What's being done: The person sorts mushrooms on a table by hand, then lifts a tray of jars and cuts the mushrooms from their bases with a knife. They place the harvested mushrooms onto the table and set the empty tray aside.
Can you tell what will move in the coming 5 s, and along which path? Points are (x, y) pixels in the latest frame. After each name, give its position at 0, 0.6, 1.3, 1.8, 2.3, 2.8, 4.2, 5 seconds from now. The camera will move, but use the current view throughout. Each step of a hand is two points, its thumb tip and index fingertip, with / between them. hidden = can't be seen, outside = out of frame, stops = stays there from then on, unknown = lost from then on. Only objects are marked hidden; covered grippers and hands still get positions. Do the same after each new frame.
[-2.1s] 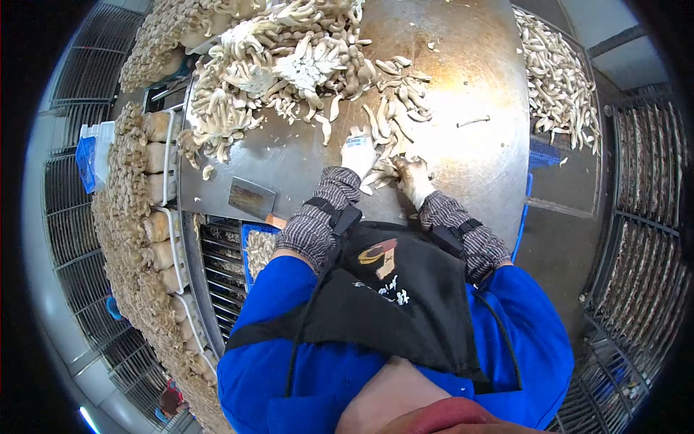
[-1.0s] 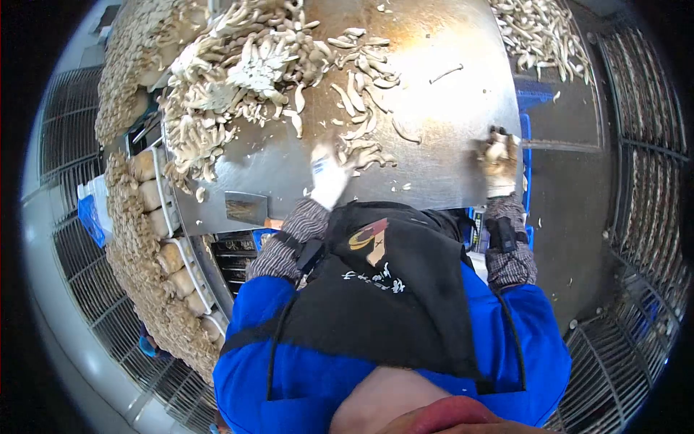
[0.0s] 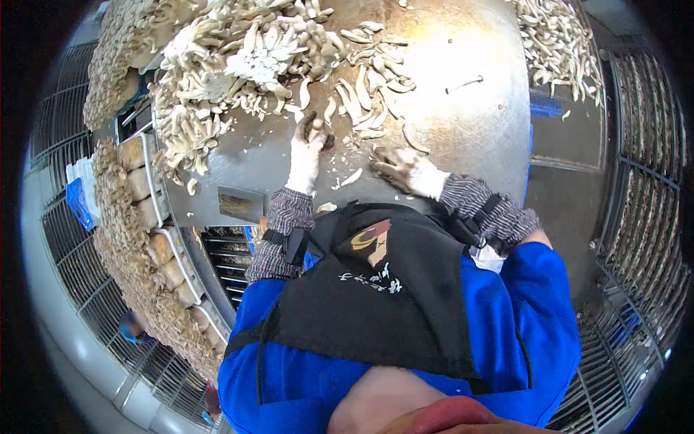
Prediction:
large mushroom cluster: (262, 60) (262, 60) (286, 61) (292, 122) (377, 156) stops
small mushroom cluster: hidden hidden hidden hidden (302, 119) (296, 128) (326, 192) (326, 192)
handful of loose mushrooms: (380, 159) (513, 152) hidden hidden hidden hidden hidden hidden
left hand: (322, 131)/(319, 116) (351, 125)/(344, 105) (273, 76)/(255, 64) (304, 140)/(276, 124) (238, 137)/(252, 136) (339, 101)/(340, 99) (333, 115)/(341, 120) (276, 118)/(277, 125)
right hand: (391, 176)/(378, 163) (511, 148)/(516, 138) (432, 129)/(436, 107) (318, 142)/(319, 105) (401, 156)/(393, 147) (379, 109)/(388, 97) (359, 110)/(355, 106) (327, 104)/(327, 94)

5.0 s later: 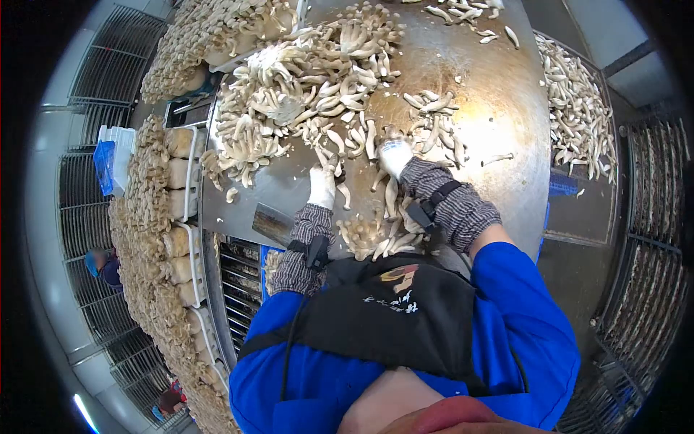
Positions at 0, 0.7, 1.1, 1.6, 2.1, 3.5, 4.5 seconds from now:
few slender mushrooms: hidden hidden (397, 162) (412, 164) (513, 218) hidden hidden
small bunch of pale mushrooms: hidden hidden hidden hidden hidden (352, 115) (475, 198)
left hand: (336, 156)/(334, 162) (359, 153)/(352, 146) (353, 159)/(350, 153) (408, 167)/(402, 148) (374, 131)/(372, 114) (356, 137)/(350, 122) (360, 129)/(356, 119)
right hand: (382, 156)/(383, 147) (419, 144)/(423, 120) (403, 168)/(406, 161) (419, 150)/(414, 153) (509, 215)/(509, 212) (542, 239)/(554, 241) (475, 201)/(479, 193)

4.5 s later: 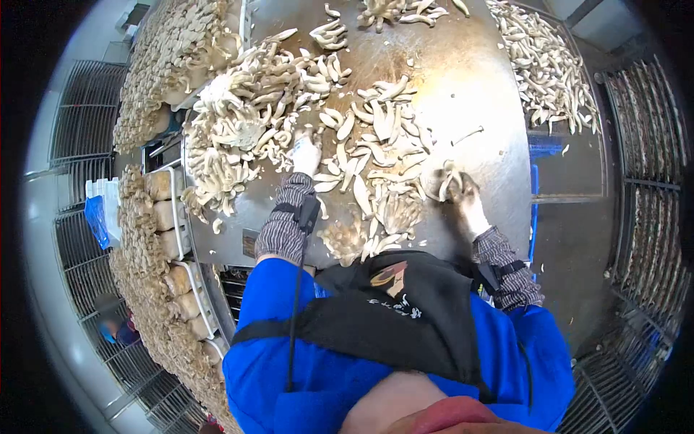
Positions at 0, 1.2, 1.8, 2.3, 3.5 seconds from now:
large mushroom cluster: (400, 209) (400, 209) (388, 176) (381, 175) (373, 182)
small bunch of pale mushrooms: (450, 180) (539, 222) hidden hidden hidden
left hand: (321, 137)/(315, 128) (380, 137)/(373, 113) (362, 155)/(333, 125) (377, 188)/(373, 162) (354, 182)/(352, 170)
right hand: (450, 184)/(454, 174) (535, 220)/(549, 223) (392, 183)/(394, 159) (394, 170)/(393, 157) (390, 178)/(401, 151)

